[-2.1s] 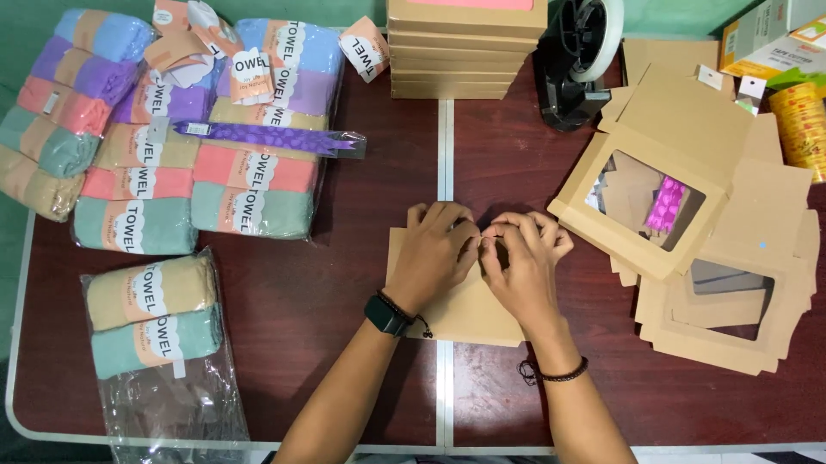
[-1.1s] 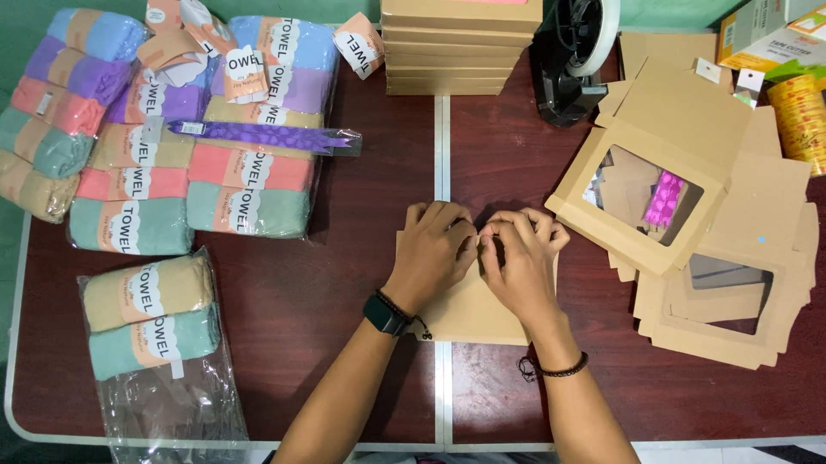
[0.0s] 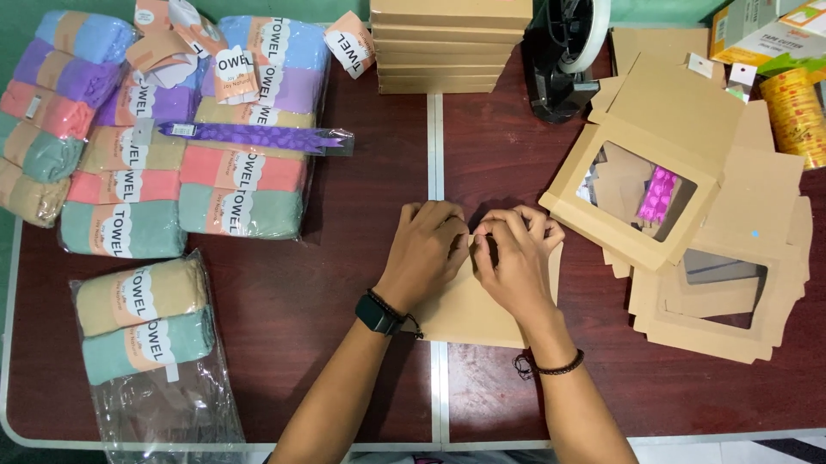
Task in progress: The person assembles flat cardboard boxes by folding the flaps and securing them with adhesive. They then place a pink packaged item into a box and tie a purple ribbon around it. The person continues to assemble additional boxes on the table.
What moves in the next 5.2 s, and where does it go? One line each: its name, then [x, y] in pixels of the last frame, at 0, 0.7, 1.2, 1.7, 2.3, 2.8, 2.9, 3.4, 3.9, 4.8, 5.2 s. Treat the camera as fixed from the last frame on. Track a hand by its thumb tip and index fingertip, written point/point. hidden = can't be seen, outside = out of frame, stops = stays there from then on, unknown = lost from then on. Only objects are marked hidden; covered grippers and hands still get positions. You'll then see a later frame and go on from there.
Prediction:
flat brown cardboard window box: [475, 291] [481, 291] [485, 290] [489, 293] [491, 293] [492, 293] [493, 294] [495, 294] [505, 288] [512, 292] [512, 292]

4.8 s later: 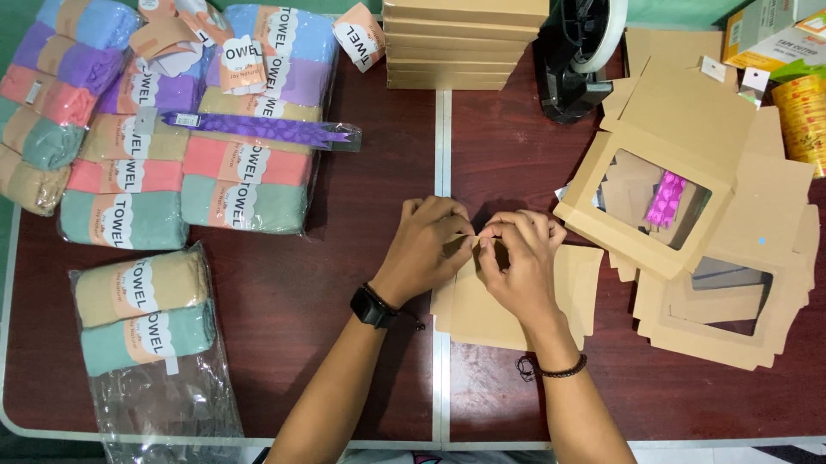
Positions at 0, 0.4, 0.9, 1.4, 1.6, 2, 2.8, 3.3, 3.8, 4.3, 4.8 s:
flat brown cardboard window box: [516, 293] [517, 293] [519, 295] [516, 291] [472, 260] [465, 271] [470, 274] [462, 271] [466, 260] [463, 274] [463, 304]
left hand: [470, 241]/[469, 236] [464, 242]/[464, 235] [466, 245]/[469, 238] [461, 239]/[464, 230] [423, 205]/[428, 193] [437, 249]/[445, 206] [422, 243]/[444, 209] [423, 213]/[434, 214] [425, 229]/[430, 226] [434, 230]/[446, 220] [427, 240]/[442, 231]
right hand: [483, 238]/[484, 238] [483, 237]/[483, 237] [479, 240]/[479, 239] [485, 237]/[490, 234] [505, 233]/[521, 215] [477, 266]/[501, 216] [498, 243]/[497, 217] [559, 248]/[507, 217] [517, 245]/[518, 231] [509, 249]/[507, 233] [518, 257]/[500, 244]

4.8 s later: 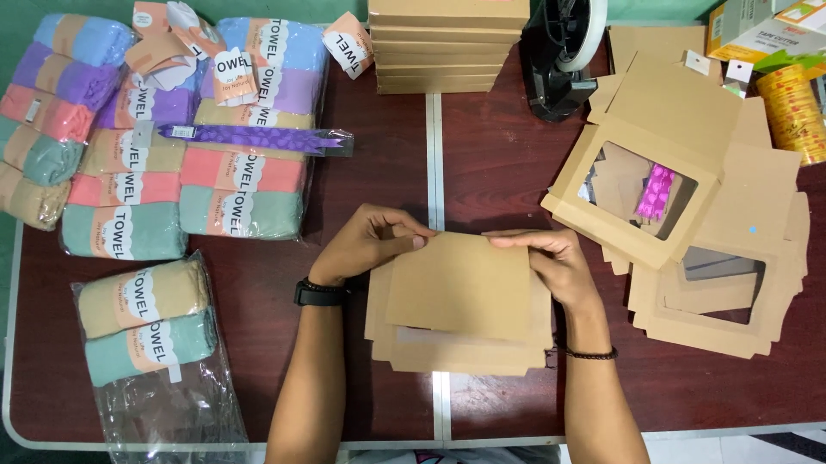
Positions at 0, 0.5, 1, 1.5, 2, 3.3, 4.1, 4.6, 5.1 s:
flat brown cardboard window box: [460, 302] [434, 289] [424, 290] [419, 285] [414, 293] [418, 295] [426, 295] [423, 296] [419, 298]
left hand: [422, 240]/[437, 231] [438, 231]/[440, 221] [457, 239]/[458, 235] [457, 234]/[458, 232] [465, 240]/[462, 238] [461, 241]/[461, 240] [453, 234]/[454, 233] [456, 239]/[456, 236] [457, 241]/[457, 240]
right hand: [513, 254]/[495, 241] [472, 242]/[469, 232] [470, 240]/[472, 232] [484, 233]/[481, 233] [480, 240]/[480, 240] [476, 242]/[477, 243] [480, 236]/[480, 235] [485, 238]/[481, 239] [479, 242]/[477, 242]

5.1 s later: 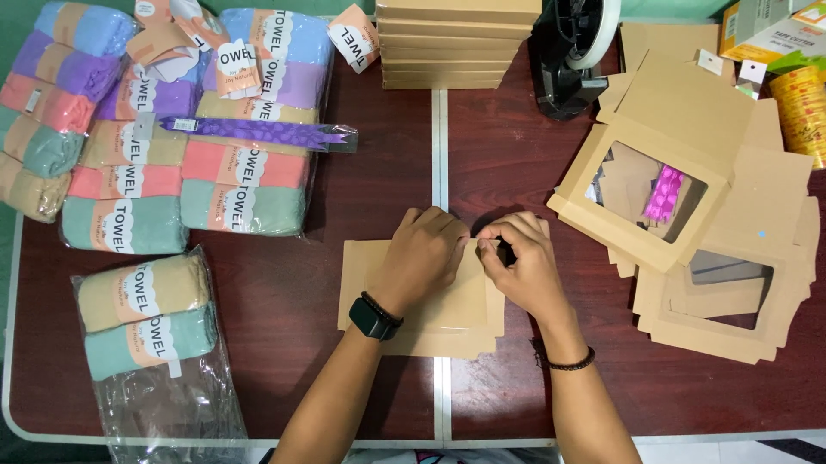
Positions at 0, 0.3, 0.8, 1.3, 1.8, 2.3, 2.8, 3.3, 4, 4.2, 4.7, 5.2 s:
flat brown cardboard window box: [422, 298] [421, 300] [421, 300] [424, 300] [427, 300] [431, 300] [438, 302] [445, 303] [450, 312] [452, 314] [449, 309] [447, 304]
left hand: [461, 240]/[460, 239] [464, 240]/[461, 244] [463, 242]/[461, 244] [465, 244]/[464, 243] [461, 245]/[463, 241] [461, 243]/[462, 241] [460, 242]/[462, 242] [461, 241]/[458, 242] [466, 251]/[462, 255] [465, 255]/[458, 262] [463, 251]/[462, 256] [465, 245]/[464, 249]

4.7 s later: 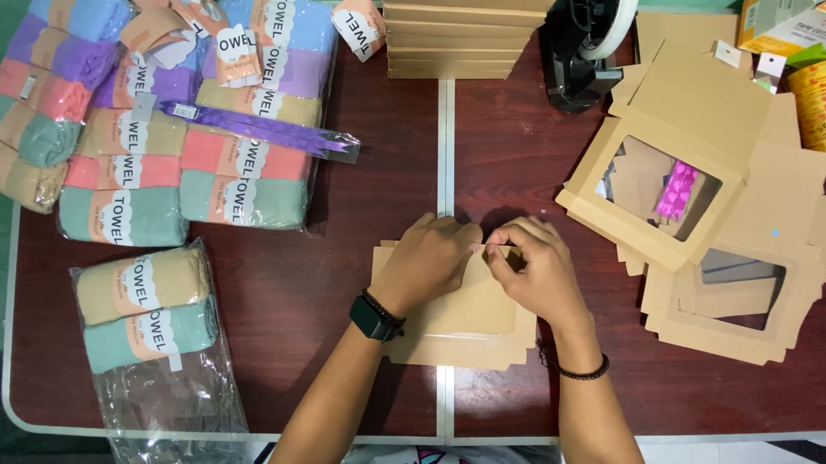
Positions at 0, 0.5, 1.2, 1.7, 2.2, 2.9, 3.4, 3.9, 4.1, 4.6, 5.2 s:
flat brown cardboard window box: [453, 305] [450, 300] [449, 298] [451, 298] [451, 298] [450, 298] [451, 298] [473, 292] stops
left hand: [468, 246]/[467, 251] [470, 241]/[468, 244] [466, 237]/[462, 240] stops

